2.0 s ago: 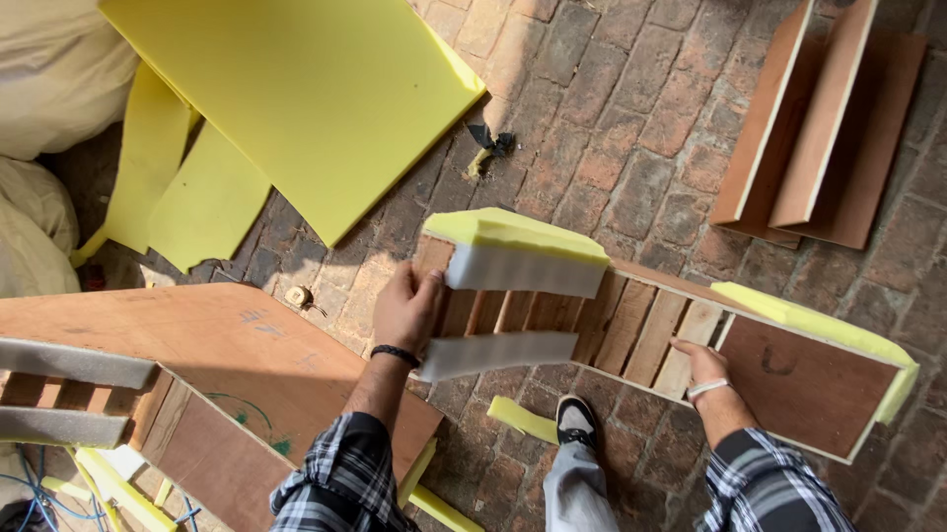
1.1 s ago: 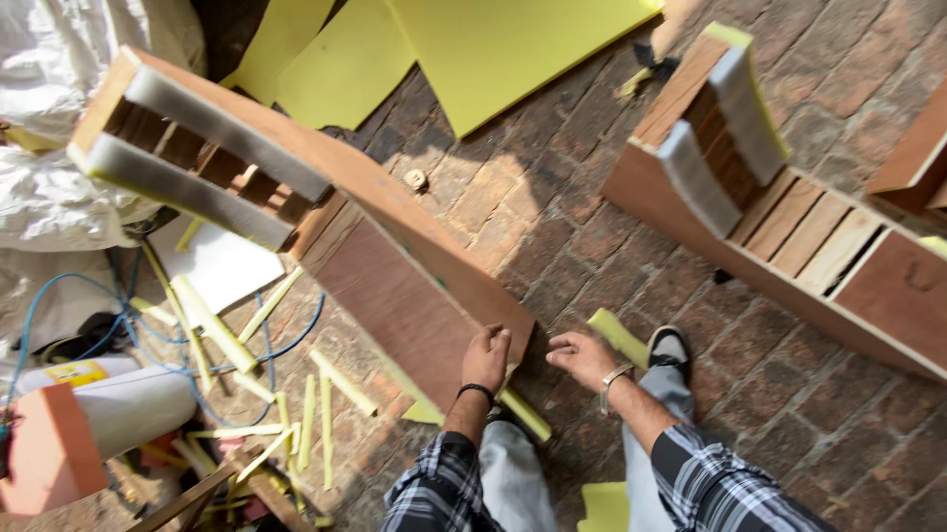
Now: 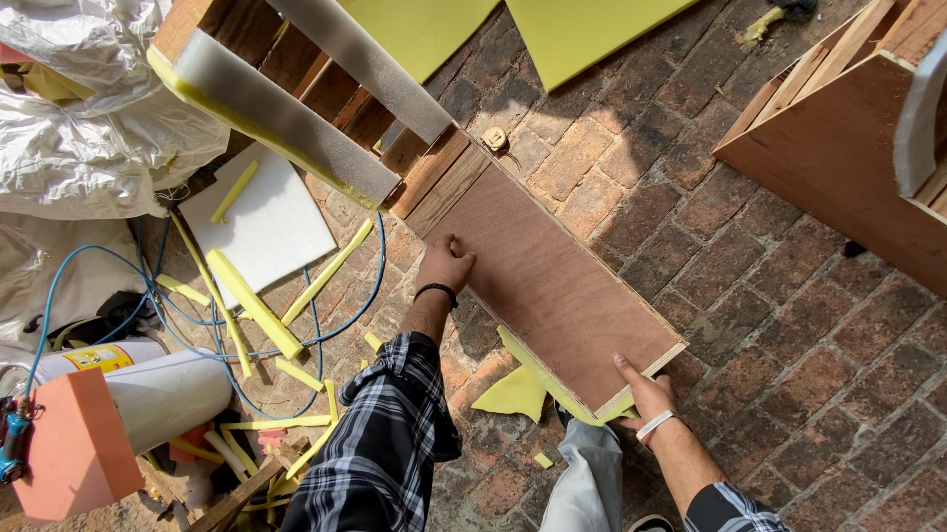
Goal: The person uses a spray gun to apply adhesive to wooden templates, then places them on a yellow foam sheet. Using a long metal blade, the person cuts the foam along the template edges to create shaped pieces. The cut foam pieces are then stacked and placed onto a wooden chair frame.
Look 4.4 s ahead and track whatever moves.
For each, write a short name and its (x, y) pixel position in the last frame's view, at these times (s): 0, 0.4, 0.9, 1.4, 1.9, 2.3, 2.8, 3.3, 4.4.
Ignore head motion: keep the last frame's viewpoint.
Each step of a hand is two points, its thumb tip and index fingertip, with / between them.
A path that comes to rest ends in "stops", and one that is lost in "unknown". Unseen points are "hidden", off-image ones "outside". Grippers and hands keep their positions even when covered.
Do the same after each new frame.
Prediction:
wooden chair side frame with foam padding: (466, 207) (467, 160) (418, 148) (447, 142) (496, 142) (741, 193) (825, 182) stops
small tape measure: (494, 139) (494, 139) (494, 139) (494, 139) (494, 139) (494, 139) (494, 139) (494, 139) (548, 85)
left hand: (473, 254)/(441, 235) (509, 223)/(461, 227) (349, 180)/(326, 192) (134, 91)/(192, 85) (206, 51)/(247, 58) (544, 112)/(534, 130) (568, 197)/(564, 199) (499, 183)/(501, 189) (492, 149)/(498, 156)
right hand: (618, 354)/(645, 370) (643, 293)/(679, 296) (565, 217)/(594, 172) (564, 174)/(593, 137) (652, 169)/(672, 157) (785, 132)/(815, 112) (569, 125)/(579, 95) (560, 155)/(565, 153) (525, 129)/(527, 97)

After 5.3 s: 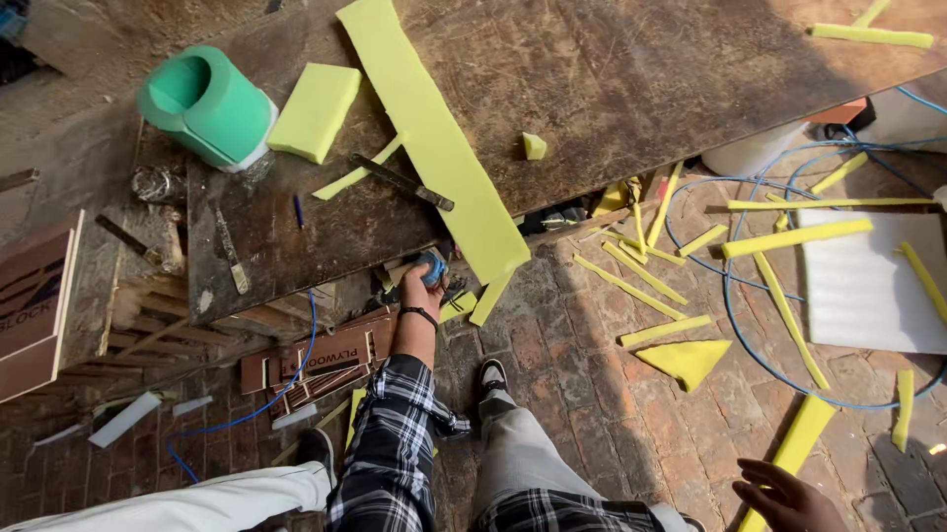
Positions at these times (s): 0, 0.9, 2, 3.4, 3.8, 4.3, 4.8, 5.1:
long wide yellow foam strip: (432, 136) (430, 152) (449, 109) (449, 109) (449, 109) (477, 112) (475, 86) (586, 123)
small rectangular yellow foam piece: (314, 111) (314, 111) (314, 111) (314, 111) (314, 111) (361, 110) (414, 80) (524, 79)
small tape measure: hidden (307, 248) (303, 238) (151, 262) (151, 262) hidden hidden hidden
left hand: (423, 264)/(426, 261) (402, 257)/(409, 257) (321, 254)/(305, 235) (301, 236)/(299, 232) (350, 201)/(347, 194) (378, 162)/(364, 134) (412, 138)/(405, 126) (516, 153)/(517, 142)
right hand: (741, 478)/(743, 464) (504, 259)/(536, 250) (473, 187)/(476, 177) (407, 220)/(413, 211) (485, 235)/(502, 233) (529, 202)/(582, 173) (513, 170)/(545, 164) (561, 225)/(597, 216)

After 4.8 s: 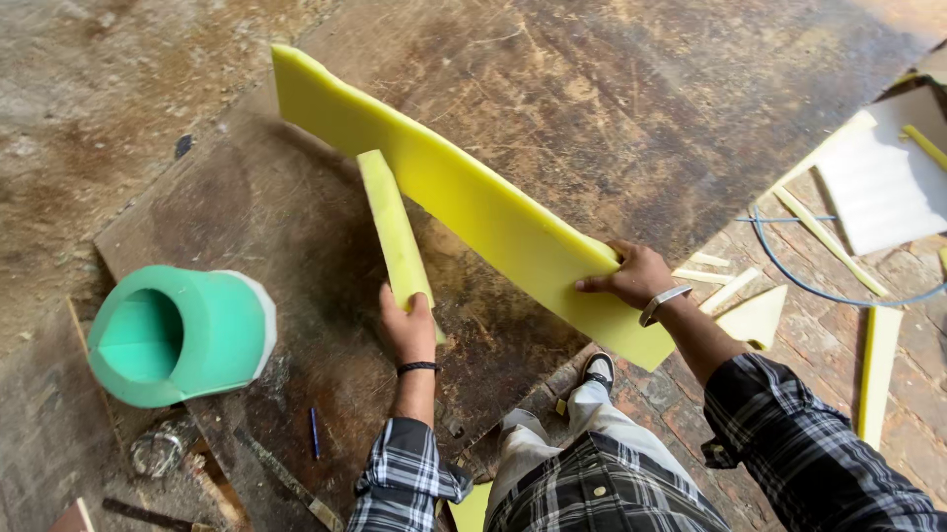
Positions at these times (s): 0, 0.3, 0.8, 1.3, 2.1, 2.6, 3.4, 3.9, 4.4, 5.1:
long wide yellow foam strip: (466, 199) (651, 203) outside outside outside outside stops
small rectangular yellow foam piece: (395, 233) (558, 185) (941, 287) outside outside outside outside outside outside hidden
left hand: (415, 295)/(392, 281) (573, 266)/(560, 249) (886, 356)/(881, 320) outside outside (896, 238)/(873, 243) (946, 275)/(925, 277) outside outside outside
right hand: (581, 289)/(598, 255) (696, 343)/(714, 304) outside outside outside outside outside outside outside outside

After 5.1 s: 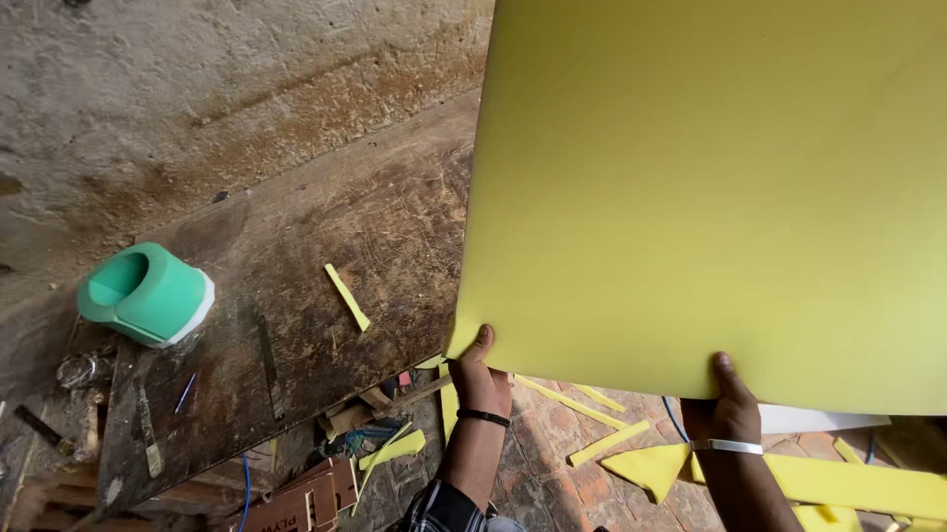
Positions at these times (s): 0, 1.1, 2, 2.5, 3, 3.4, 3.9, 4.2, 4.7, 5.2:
large yellow foam sheet: (710, 199) (486, 221) stops
plain rectangular plywood template: hidden outside outside outside outside (64, 398) (359, 258) (426, 245) (440, 261) (423, 242)
square plywood template with black lettering: hidden outside outside outside outside (73, 323) (349, 193) (360, 220) (400, 197) (524, 179)
left hand: (485, 329)/(485, 316) (381, 355)/(364, 357) outside outside outside (186, 468)/(197, 451) (302, 331)/(316, 325) (335, 264)/(353, 265) (367, 245)/(378, 255) (418, 280)/(418, 275)
right hand: (722, 357)/(726, 338) (508, 347)/(511, 365) (303, 398)/(306, 400) (285, 425)/(295, 428) (228, 433)/(238, 436) (178, 354)/(189, 358) (430, 224)/(429, 230) (463, 212)/(465, 222) (480, 182)/(472, 194) (510, 265)/(524, 247)

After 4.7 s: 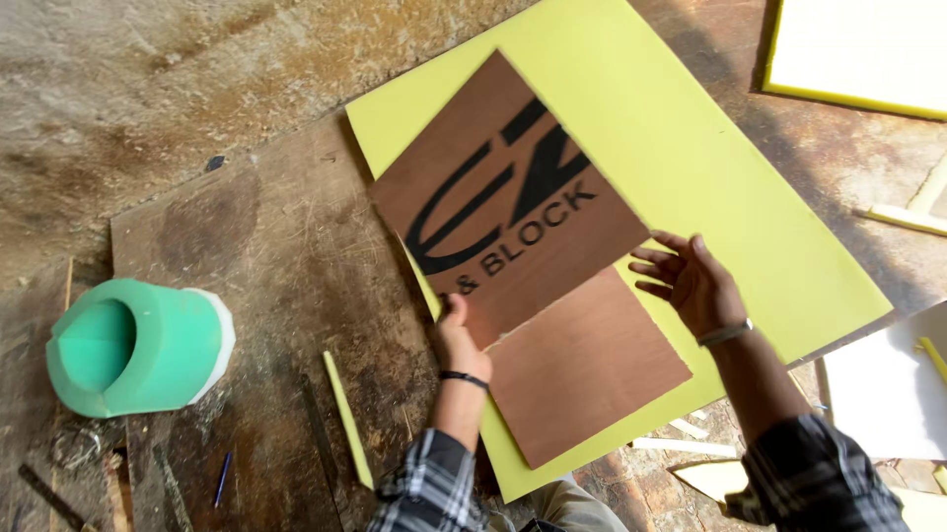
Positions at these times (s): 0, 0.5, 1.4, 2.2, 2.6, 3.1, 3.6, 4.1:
plain rectangular plywood template: (584, 355) (548, 301) (514, 412) stops
square plywood template with black lettering: (506, 199) (700, 211) stops
metal spray gun with cup: (81, 440) (81, 440) (81, 440) outside (87, 425) (494, 265) (496, 201) (643, 174)
blue air hose: outside outside outside outside outside outside (530, 481) (557, 488)
left hand: (454, 293)/(459, 291) (527, 352)/(525, 340) (205, 440)/(149, 451) (36, 432)/outside outside outside/(500, 500) (517, 500)/(517, 506) (525, 509)/(520, 502)
right hand: (695, 239)/(652, 237) (667, 342)/(690, 312) (280, 480)/(276, 456) (210, 512)/(216, 483) (167, 499)/(191, 441) (463, 364)/(481, 322) (488, 279)/(496, 249) (610, 265)/(627, 241)

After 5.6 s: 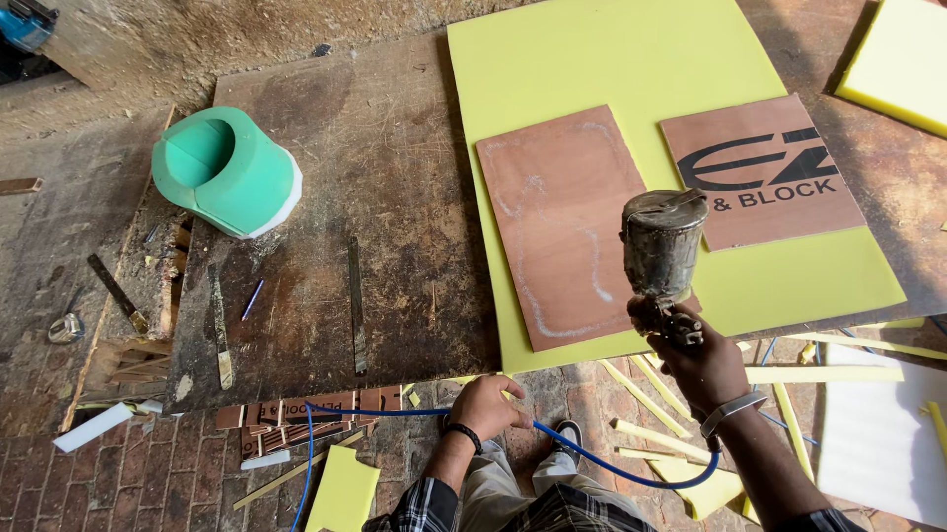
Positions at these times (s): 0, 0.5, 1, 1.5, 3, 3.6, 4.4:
metal spray gun with cup: (661, 263) (756, 171) (721, 268) (816, 175) outside outside outside
blue air hose: (555, 433) (575, 408) (592, 448) (598, 396) (788, 382) (809, 381) (807, 401)
left hand: (531, 427)/(520, 401) (535, 407)/(523, 388) (560, 431)/(553, 401) (558, 389)/(549, 366) (753, 375)/(726, 350) (766, 379)/(735, 355) (765, 401)/(732, 369)
right hand: (650, 343)/(663, 314) (702, 262)/(730, 231) (703, 348)/(723, 317) (747, 266)/(775, 235) outside outside outside

